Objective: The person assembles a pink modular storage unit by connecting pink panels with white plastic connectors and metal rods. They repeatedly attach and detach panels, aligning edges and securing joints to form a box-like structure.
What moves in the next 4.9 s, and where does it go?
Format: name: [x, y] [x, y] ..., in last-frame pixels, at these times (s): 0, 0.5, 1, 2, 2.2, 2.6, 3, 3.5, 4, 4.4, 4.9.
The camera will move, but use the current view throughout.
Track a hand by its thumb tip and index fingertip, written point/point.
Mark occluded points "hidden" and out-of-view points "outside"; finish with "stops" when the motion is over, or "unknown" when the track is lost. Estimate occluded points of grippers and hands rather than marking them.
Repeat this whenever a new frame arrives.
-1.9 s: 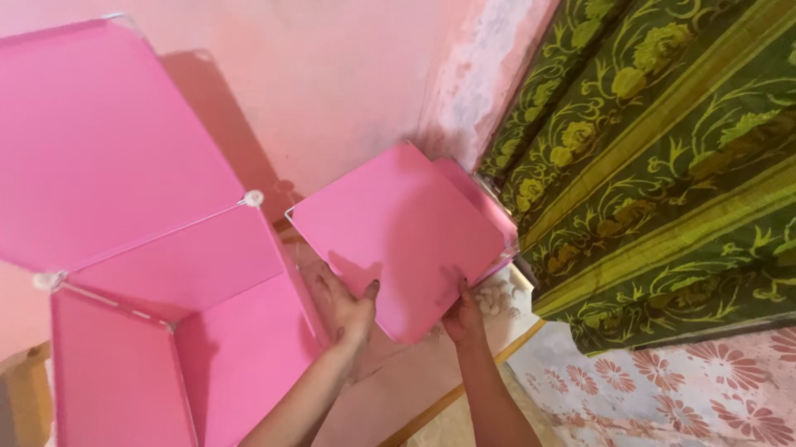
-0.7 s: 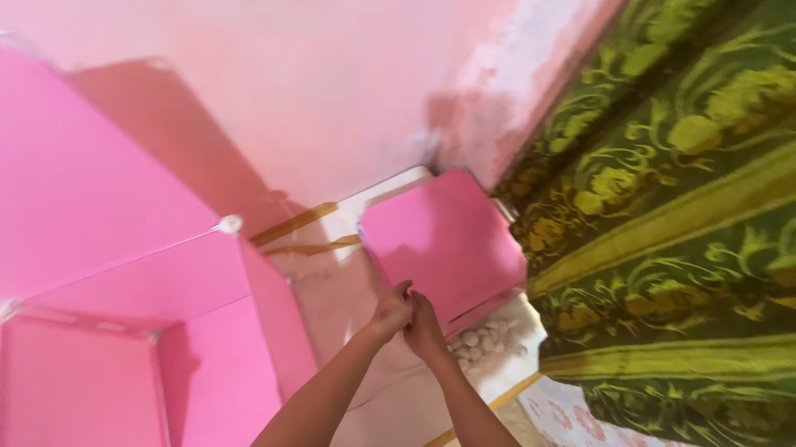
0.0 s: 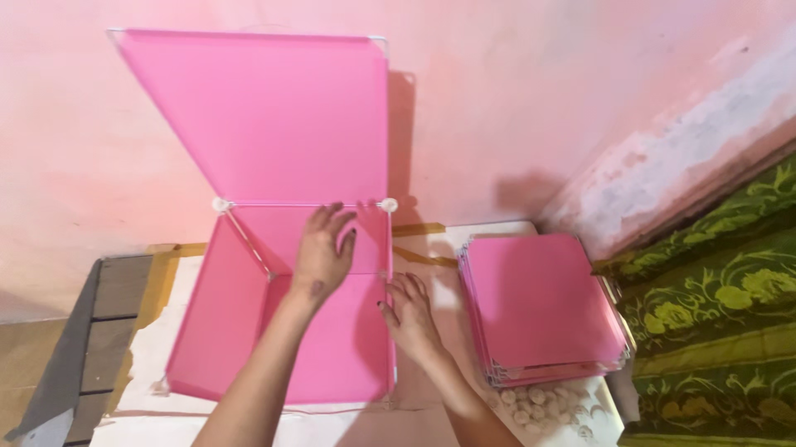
pink square panel: [276, 122] [276, 122] [314, 120] [294, 145] [268, 150] [268, 150] [272, 149] [271, 145] [275, 142] [271, 137] [267, 137]
pink square panel: [391, 304] [391, 304] [403, 316] [398, 338] [397, 326] stops
partly assembled pink storage cube: [289, 304] [289, 304] [321, 306] [311, 336] [313, 335] [316, 314] stops
round white plastic connector: [388, 205] [395, 204] [401, 204] [392, 226] [385, 218] stops
left hand: [350, 234]/[356, 214] [229, 279]/[205, 257] [232, 291]/[229, 273] [241, 294]/[230, 290] [238, 281]/[222, 246] [242, 252]/[220, 228] [242, 234]/[230, 226] [240, 233]/[236, 229] stops
right hand: [382, 306]/[385, 285] [347, 219]/[347, 204] [419, 272]/[421, 243] [362, 252]/[370, 233] [277, 196]/[278, 178] [185, 79]/[171, 28] [154, 73]/[201, 83] [156, 65]/[204, 82] [164, 60]/[209, 79] [124, 80]/[139, 61] [84, 66]/[117, 80]

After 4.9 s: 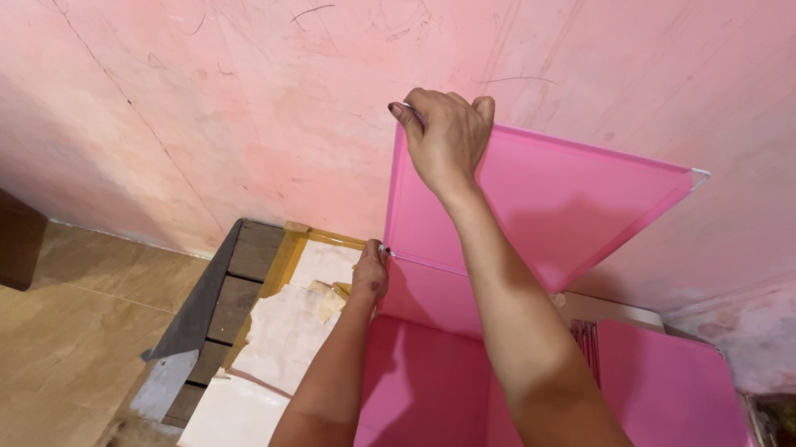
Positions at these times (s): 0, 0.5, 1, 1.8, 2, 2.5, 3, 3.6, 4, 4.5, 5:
pink square panel: [512, 211] [586, 181] [581, 216] [601, 205] [634, 215] [611, 207] [501, 209] [474, 337] [522, 346] [640, 367] [660, 407]
left hand: [385, 252]/[380, 247] [376, 247]/[370, 244] [406, 260]/[369, 220] [456, 188]/[458, 184] [483, 199]/[489, 182] [460, 215]/[466, 195] [356, 236]/[358, 224] [372, 263]/[380, 244] [442, 309]/[447, 289] [569, 339]/[567, 318] [587, 384]/[584, 364]
right hand: [393, 102]/[409, 119] [586, 2]/[591, 32] [556, 90]/[574, 83] [527, 307]/[545, 287] [525, 306]/[539, 286] [523, 307]/[543, 286] [589, 300]/[577, 281] [600, 356]/[598, 328] [611, 375]/[623, 355] [581, 442]/[604, 401] [582, 441]/[597, 409]

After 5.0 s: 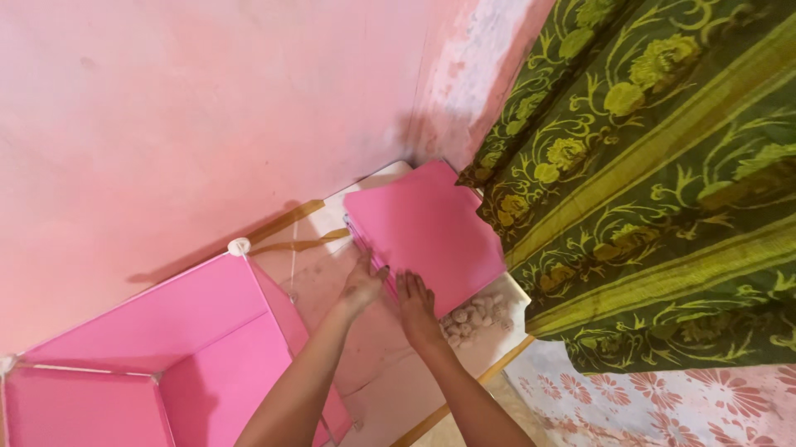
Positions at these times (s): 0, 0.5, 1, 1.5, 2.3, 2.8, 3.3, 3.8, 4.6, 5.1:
pink square panel: [305, 348] [305, 348] [305, 348] [294, 373] [285, 386] [283, 370] [273, 371] [265, 375] [272, 390] [274, 383]
left hand: [383, 264]/[375, 248] [295, 314]/[289, 295] [284, 336]/[270, 308] [255, 271]/[244, 250] [265, 238]/[261, 241] [273, 239]/[272, 241] [272, 237]/[271, 238] [272, 239]/[272, 234] [280, 241]/[270, 227] [278, 299]/[282, 291]
right hand: [411, 305]/[402, 273] [408, 294]/[400, 268] [327, 284]/[327, 273] [283, 303]/[286, 255] [274, 308]/[293, 289] [287, 295]/[303, 283] [287, 291]/[297, 296] [290, 293]/[297, 299] [299, 300]/[308, 297] [303, 314]/[320, 313]

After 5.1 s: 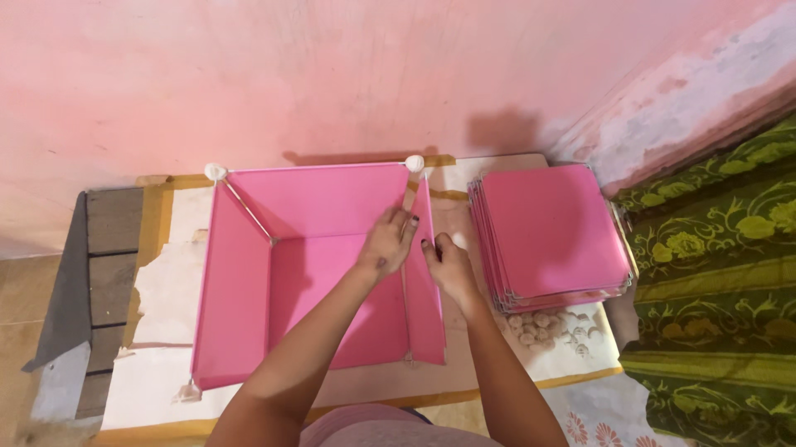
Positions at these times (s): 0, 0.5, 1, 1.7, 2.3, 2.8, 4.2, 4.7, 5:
pink square panel: [424, 283] [419, 273] [415, 275] [394, 258] [396, 257] [397, 255] [523, 237] [544, 236] [538, 221]
left hand: [415, 219]/[412, 215] [431, 290]/[427, 293] [434, 326]/[421, 311] [424, 336]/[411, 341] [433, 339]/[429, 334] [433, 338]/[431, 332] [480, 299]/[483, 296] [454, 306]/[456, 303] [395, 290]/[398, 287]
right hand: [425, 243]/[436, 250] [433, 272]/[439, 279] [414, 267]/[424, 279] [405, 356]/[407, 345] [400, 347]/[405, 351] [394, 351]/[403, 352] [475, 272]/[487, 247] [486, 262]/[485, 248] [457, 242]/[460, 235]

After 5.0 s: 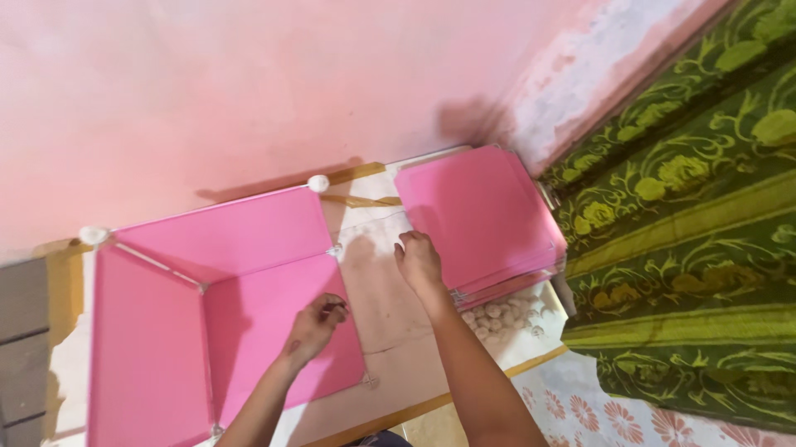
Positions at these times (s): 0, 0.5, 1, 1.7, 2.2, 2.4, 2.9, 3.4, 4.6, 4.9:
round white plastic connector: [318, 184] [318, 184] [336, 188] [355, 192] hidden hidden hidden hidden hidden hidden
left hand: [341, 309]/[345, 305] [184, 278]/[161, 260] [179, 288]/[123, 253] [164, 291]/[128, 253] [183, 284]/[142, 259] [179, 276]/[156, 259] [150, 206]/[153, 229] [159, 206]/[165, 234] [165, 208]/[168, 228] [151, 205]/[163, 224]
right hand: [398, 247]/[401, 239] [289, 232]/[290, 223] [300, 182]/[315, 153] [367, 175]/[356, 185] [214, 219]/[220, 212] [190, 217]/[199, 212] [194, 223]/[207, 220] [196, 223]/[209, 219] [183, 227]/[182, 214] [193, 221]/[193, 216]

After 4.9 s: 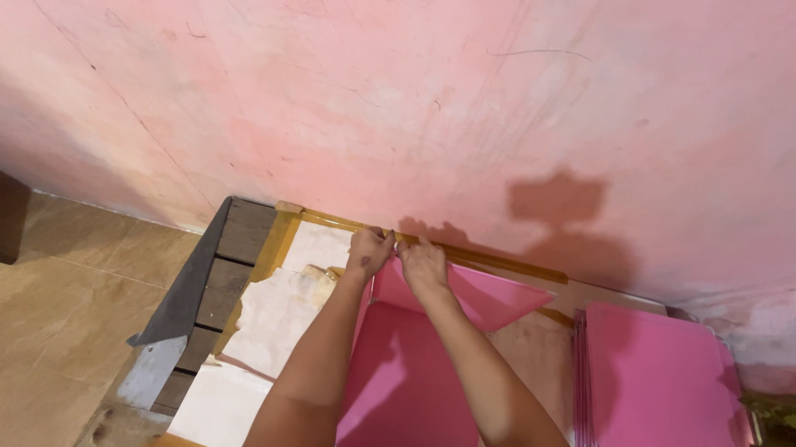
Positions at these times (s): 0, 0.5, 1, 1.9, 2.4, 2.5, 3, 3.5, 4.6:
left hand: [394, 229]/[388, 246] [390, 235]/[383, 247] [388, 237]/[386, 248] [385, 228]/[382, 242] [388, 239]/[370, 246] [387, 235]/[371, 245] [382, 236]/[375, 242] [379, 234]/[375, 240] [373, 261]/[369, 250]
right hand: [406, 255]/[406, 249] [394, 254]/[403, 254] [396, 256]/[405, 260] [395, 256]/[397, 249] [393, 252]/[395, 254] [394, 252]/[397, 257] [391, 252]/[395, 255] [392, 252]/[395, 254] [392, 241]/[394, 234]

